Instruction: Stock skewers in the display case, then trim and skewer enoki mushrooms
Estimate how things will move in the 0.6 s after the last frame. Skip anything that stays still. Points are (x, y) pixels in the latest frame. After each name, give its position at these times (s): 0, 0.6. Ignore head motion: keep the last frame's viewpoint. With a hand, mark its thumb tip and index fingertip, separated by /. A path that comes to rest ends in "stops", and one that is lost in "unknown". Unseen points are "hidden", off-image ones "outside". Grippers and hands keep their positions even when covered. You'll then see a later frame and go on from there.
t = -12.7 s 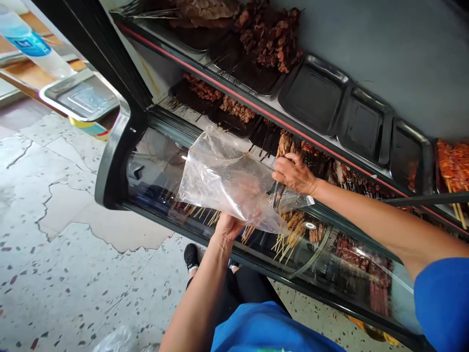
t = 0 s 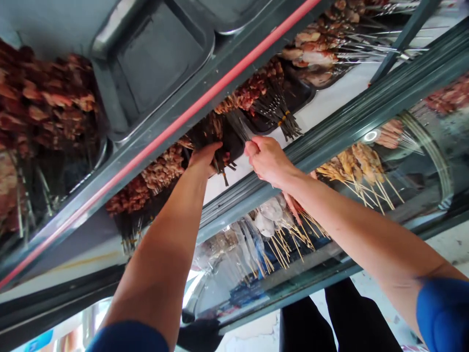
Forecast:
left hand: (223, 146)/(220, 145) (225, 162)/(222, 144)

